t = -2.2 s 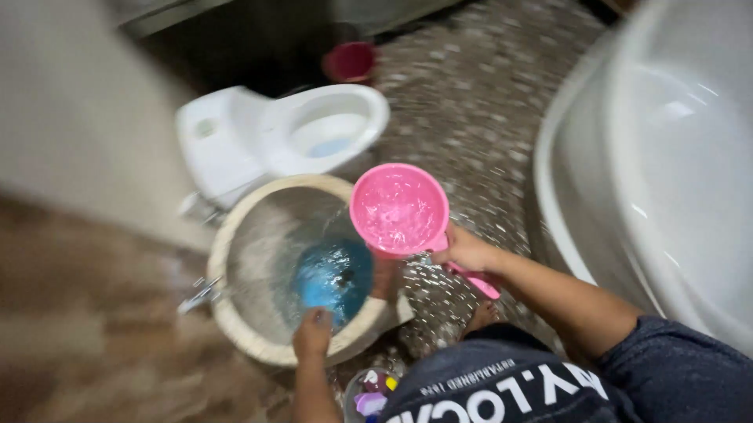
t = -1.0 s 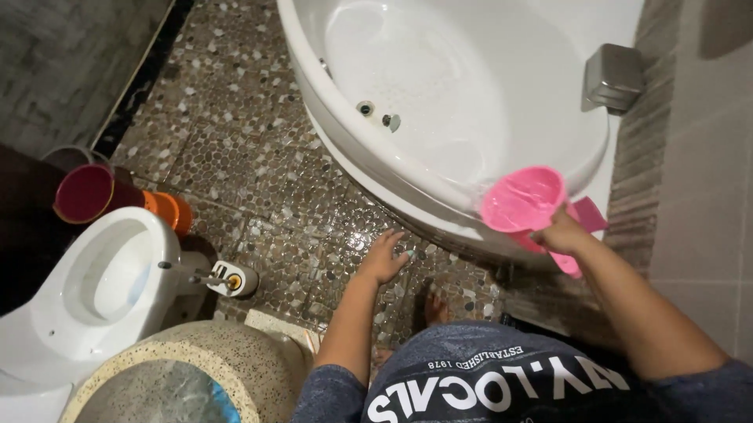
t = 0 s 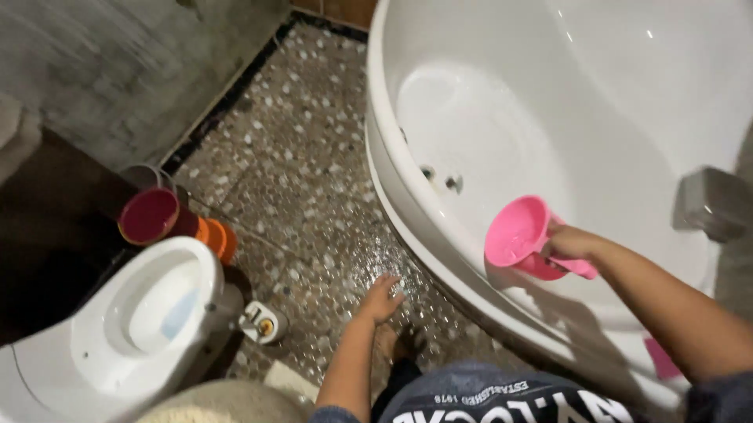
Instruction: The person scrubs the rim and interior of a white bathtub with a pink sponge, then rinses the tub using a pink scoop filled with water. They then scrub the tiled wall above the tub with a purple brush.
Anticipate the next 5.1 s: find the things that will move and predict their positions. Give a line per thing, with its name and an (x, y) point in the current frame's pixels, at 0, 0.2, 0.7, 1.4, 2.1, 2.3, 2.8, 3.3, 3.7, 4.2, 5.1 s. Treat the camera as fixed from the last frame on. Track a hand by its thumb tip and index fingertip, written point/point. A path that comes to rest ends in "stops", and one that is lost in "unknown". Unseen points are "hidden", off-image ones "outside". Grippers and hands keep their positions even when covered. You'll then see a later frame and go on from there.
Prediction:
pink plastic water scoop: (525, 237) (463, 169) (450, 106) (446, 14) (338, 126) (281, 172) (221, 309) outside outside outside outside
left hand: (403, 291)/(400, 276) (369, 267)/(369, 255) (342, 234)/(346, 223) (316, 199)/(317, 191) (237, 348)/(231, 334) (236, 390)/(227, 380) outside outside outside outside outside
right hand: (546, 236)/(546, 195) (470, 166)/(485, 130) (456, 127)/(461, 117) (440, 60)/(446, 38) (355, 136)/(356, 129) (306, 181)/(298, 169) (272, 299)/(242, 291) (283, 416)/(241, 414) outside outside outside

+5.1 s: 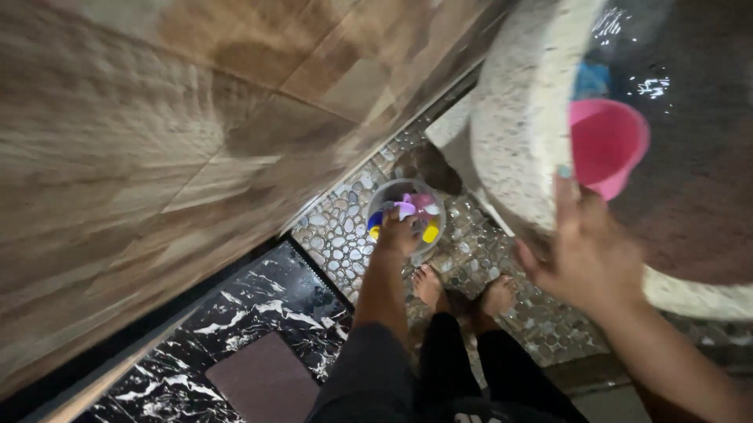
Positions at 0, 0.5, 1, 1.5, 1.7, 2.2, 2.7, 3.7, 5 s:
purple scrub brush: (405, 210) (416, 221) (429, 233) (558, 355) (691, 420) outside outside outside outside
left hand: (423, 233)/(417, 211) (423, 220)/(425, 206) (425, 244)/(427, 237) (548, 363)/(567, 353) outside outside outside outside outside
right hand: (518, 239)/(561, 168) (522, 254)/(568, 180) (517, 242)/(555, 168) (606, 402)/(567, 337) outside/(679, 401) outside outside outside outside

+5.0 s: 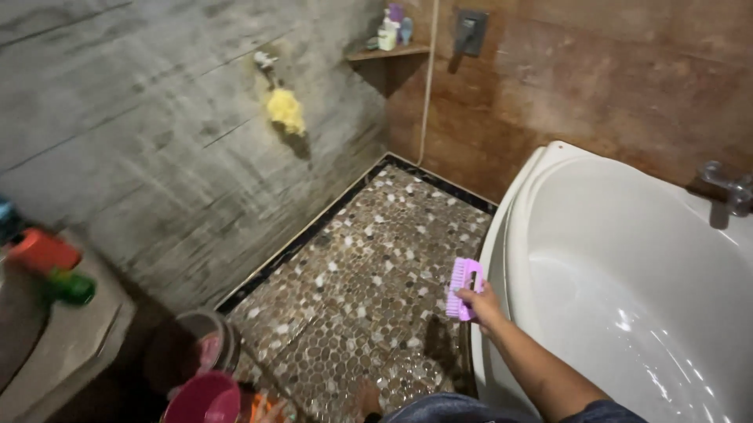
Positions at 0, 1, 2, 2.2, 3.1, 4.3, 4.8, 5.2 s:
purple scrub brush: (465, 289) (489, 162) (493, 29) (524, 17) (533, 13) (621, 11) (661, 19) (666, 40)
left hand: (288, 389)/(277, 374) (353, 198)/(358, 190) (413, 68)/(422, 62) (426, 48)/(435, 39) (465, 42)/(477, 25) (505, 27)/(512, 4) stops
right hand: (455, 290)/(467, 275) (481, 159)/(497, 158) (489, 26)/(499, 37) (510, 25)/(525, 25) (528, 13)/(538, 23) (598, 31)/(623, 15) (632, 33)/(668, 25) (643, 45)/(678, 45)

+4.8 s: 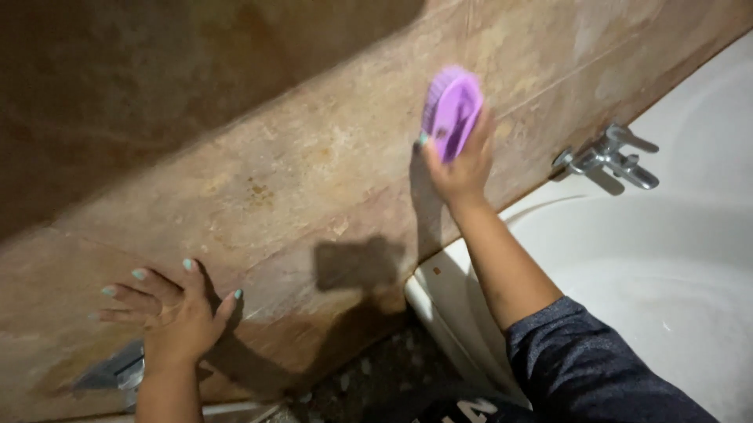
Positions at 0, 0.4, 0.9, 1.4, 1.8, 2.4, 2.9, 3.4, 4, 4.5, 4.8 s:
purple scrub brush: (452, 113) (479, 126) (448, 90) (393, 113) (107, 209) (6, 266) outside outside (113, 232) (336, 216) (313, 241)
left hand: (237, 304)/(191, 261) (241, 297)/(196, 256) (232, 324)/(196, 276) (186, 416)/(145, 379) outside/(146, 389) outside outside outside outside/(111, 416) (163, 335)/(129, 272) (172, 330)/(134, 270)
right hand: (426, 150)/(483, 119) (452, 148)/(510, 126) (421, 124)/(471, 96) (356, 138)/(422, 101) (131, 239)/(114, 195) (52, 294)/(13, 281) outside outside (127, 272)/(133, 243) (311, 236)/(351, 225) (311, 264)/(326, 233)

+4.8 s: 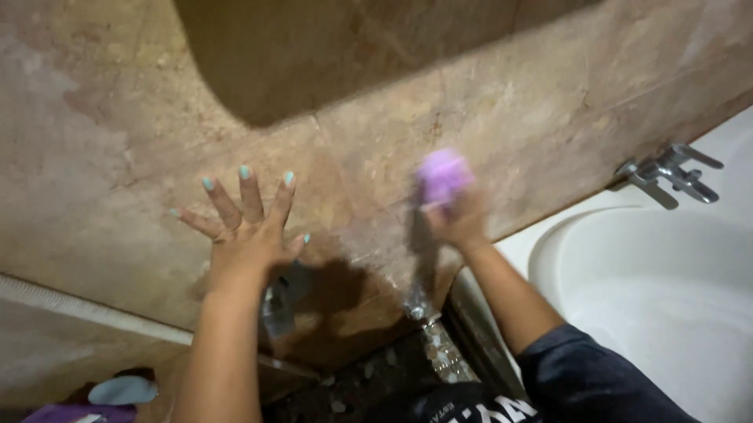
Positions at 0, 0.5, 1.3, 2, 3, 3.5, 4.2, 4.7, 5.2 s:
purple scrub brush: (444, 181) (528, 113) (421, 201) (505, 161) (557, 128) (555, 137) (535, 146) (531, 160) (504, 169)
left hand: (308, 243)/(291, 182) (300, 241)/(283, 179) (295, 236)/(287, 181) (299, 238)/(284, 177) (303, 231)/(275, 182) (299, 233)/(275, 177) (303, 227)/(258, 179) (295, 240)/(251, 183) (303, 228)/(264, 174)
right hand: (436, 202)/(458, 174) (497, 145)/(551, 122) (424, 219)/(440, 197) (498, 171)/(538, 155) (542, 132)/(591, 129) (554, 136)/(591, 142) (535, 145)/(569, 143) (531, 157)/(546, 158) (501, 165)/(527, 162)

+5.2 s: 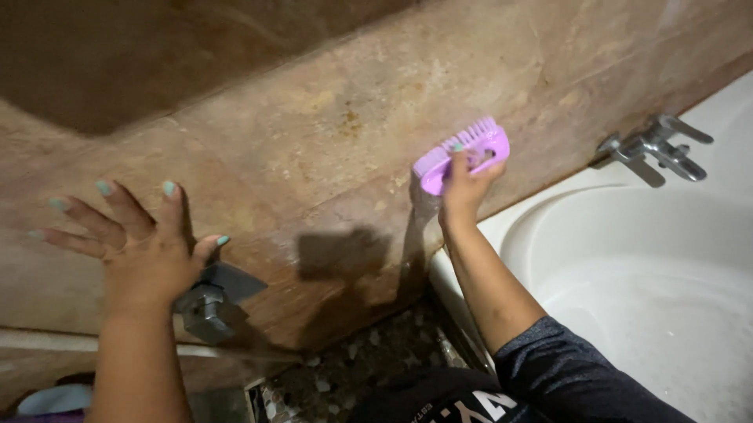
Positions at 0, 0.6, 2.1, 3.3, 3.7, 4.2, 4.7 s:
purple scrub brush: (462, 156) (397, 177) (211, 222) (268, 261) (107, 297) (118, 295) (235, 245)
left hand: (231, 232)/(175, 177) (233, 235)/(184, 178) (198, 356)/(152, 318) (171, 370)/(141, 340) (175, 363)/(128, 323) (191, 357)/(159, 311) (300, 310)/(293, 271)
right hand: (457, 153)/(488, 148) (381, 201)/(411, 172) (215, 256)/(222, 223) (284, 272)/(260, 260) (119, 320)/(125, 324) (122, 311)/(126, 306) (224, 282)/(230, 271)

